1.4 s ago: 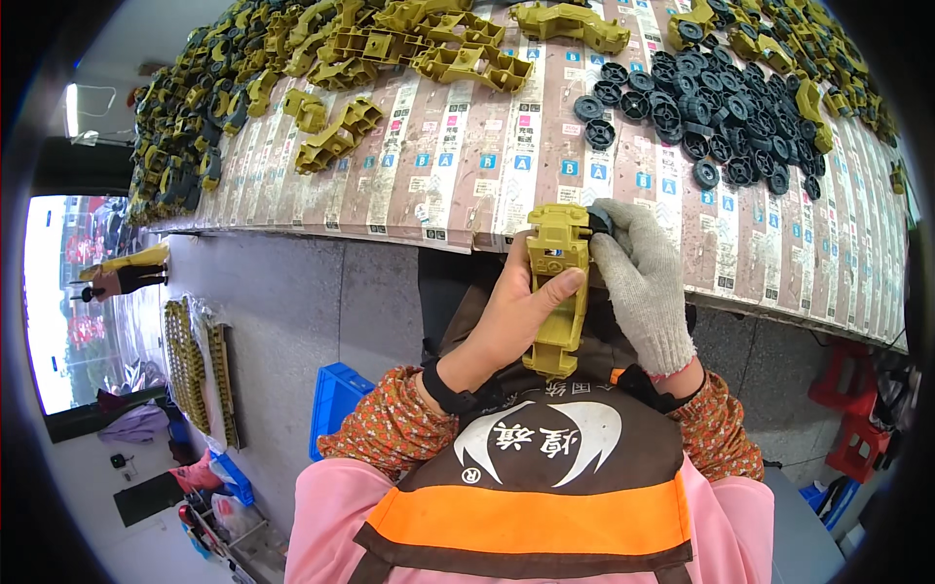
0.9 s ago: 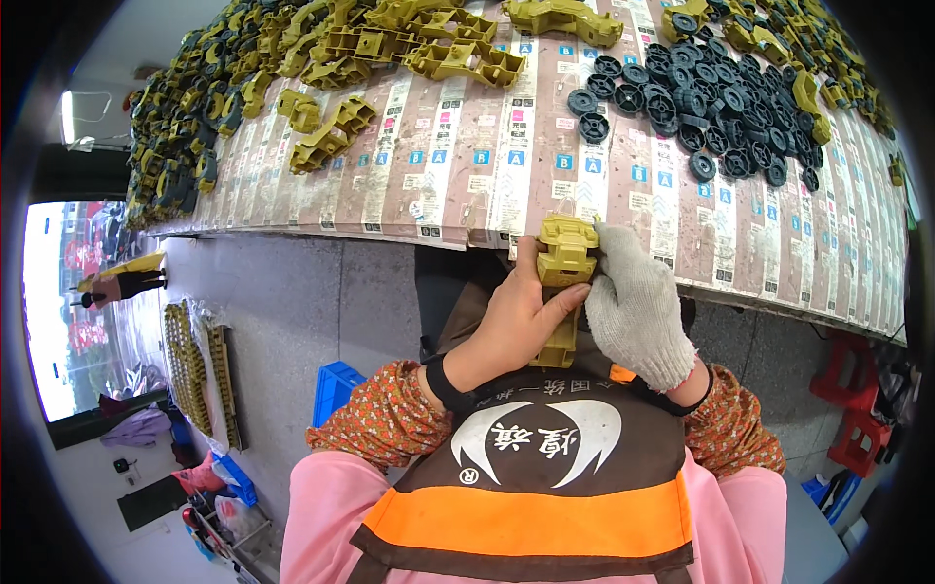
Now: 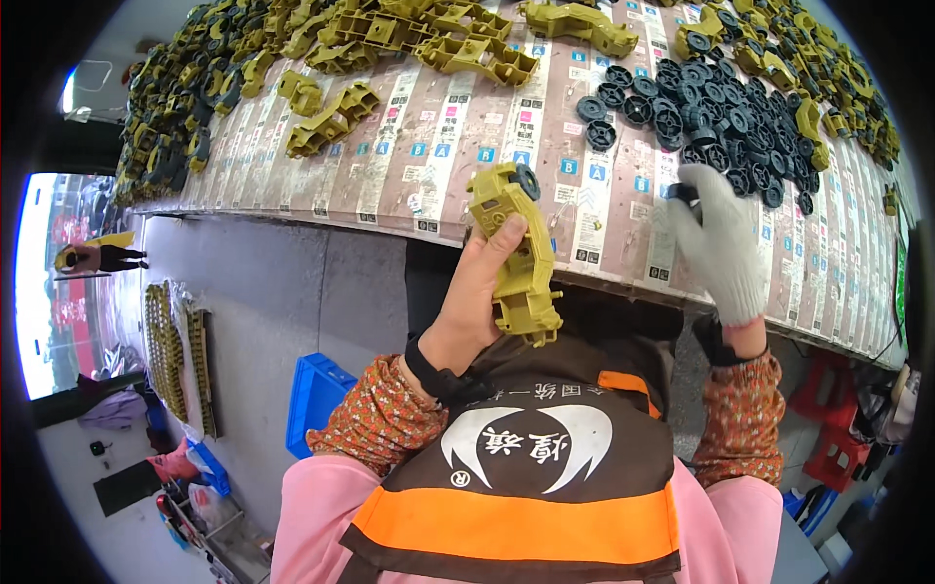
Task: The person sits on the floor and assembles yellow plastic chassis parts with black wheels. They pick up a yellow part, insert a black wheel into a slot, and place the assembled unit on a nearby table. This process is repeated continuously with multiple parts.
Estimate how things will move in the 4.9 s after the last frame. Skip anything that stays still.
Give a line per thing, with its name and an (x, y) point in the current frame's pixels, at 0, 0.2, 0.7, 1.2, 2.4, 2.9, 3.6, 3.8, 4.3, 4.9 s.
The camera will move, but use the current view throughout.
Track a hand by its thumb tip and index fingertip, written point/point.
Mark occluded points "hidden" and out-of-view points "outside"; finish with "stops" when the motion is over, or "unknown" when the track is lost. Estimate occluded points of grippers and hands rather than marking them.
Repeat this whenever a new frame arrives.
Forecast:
yellow plastic chassis: (516, 255) (516, 249) (516, 247) (522, 252) (497, 237) (515, 270) (543, 279) (538, 285) (490, 253) (471, 246)
black plastic wheel: (526, 181) (527, 175) (531, 186) hidden hidden hidden (520, 243) (517, 245) (453, 206) (417, 200)
black plastic wheel: (684, 193) (578, 278) (565, 283) hidden hidden hidden hidden hidden hidden hidden
black plastic wheel: hidden hidden hidden hidden (668, 116) (572, 203) (578, 248) (574, 253) (502, 194) (471, 185)
black plastic wheel: (600, 134) (600, 134) (600, 134) (600, 134) (600, 134) (600, 134) (600, 134) (600, 134) (598, 134) (528, 262)
left hand: (516, 219)/(531, 218) (517, 215)/(525, 210) (538, 237)/(513, 204) (542, 247)/(511, 208) (471, 193)/(506, 190) (521, 233)/(514, 194) (565, 277)/(533, 202) (561, 281)/(531, 207) (498, 223)/(476, 185) (461, 203)/(454, 186)
right hand: (680, 201)/(684, 179) (592, 283)/(579, 251) (578, 307)/(570, 264) (574, 325)/(559, 269) (678, 122)/(679, 107) (575, 213)/(570, 191) (584, 263)/(581, 230) (586, 265)/(584, 242) (604, 125)/(625, 125) (543, 270)/(540, 241)

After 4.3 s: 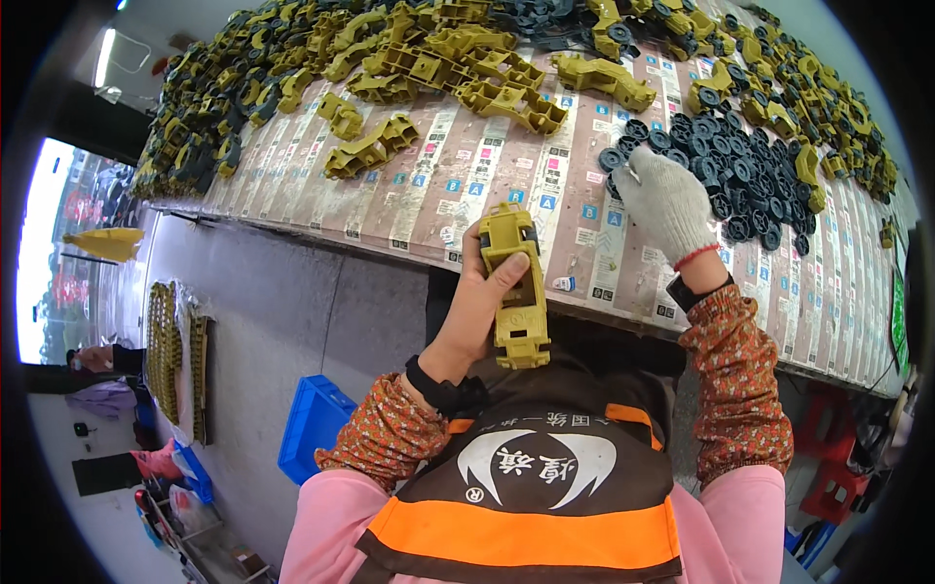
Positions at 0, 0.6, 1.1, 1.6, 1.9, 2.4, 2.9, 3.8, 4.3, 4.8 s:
yellow plastic chassis: (516, 286) (500, 278) (495, 276) (515, 261) (654, 135) hidden hidden hidden hidden hidden
yellow plastic chassis: (511, 101) (511, 101) (511, 101) (511, 101) (511, 101) (511, 101) (519, 126) (522, 310) (544, 318) (563, 329)
black plastic wheel: (485, 241) (454, 231) (453, 243) hidden hidden hidden hidden hidden hidden hidden
black plastic wheel: (530, 234) (504, 223) (499, 221) hidden hidden hidden hidden hidden hidden hidden
black plastic wheel: (617, 184) (551, 295) hidden hidden hidden hidden hidden hidden hidden hidden
black plastic wheel: (611, 159) (611, 159) (611, 159) (611, 159) (611, 159) (611, 159) (611, 159) (571, 246) (585, 265) hidden
left hand: (526, 259)/(506, 224) (495, 238)/(487, 223) (509, 250)/(462, 209) (538, 254)/(464, 203) (515, 223)/(494, 179) (518, 177)/(519, 139) (524, 143)/(533, 101) (518, 268)/(539, 253) (555, 303)/(540, 256) (580, 331)/(564, 272)
right hand: (622, 176)/(640, 176) (563, 303)/(562, 277) (565, 343)/(555, 303) (541, 351)/(566, 282) (674, 174)/(660, 187) (740, 111)/(727, 102) (639, 171)/(636, 162) (585, 256)/(573, 223) (588, 290)/(585, 250) (605, 318)/(601, 270)

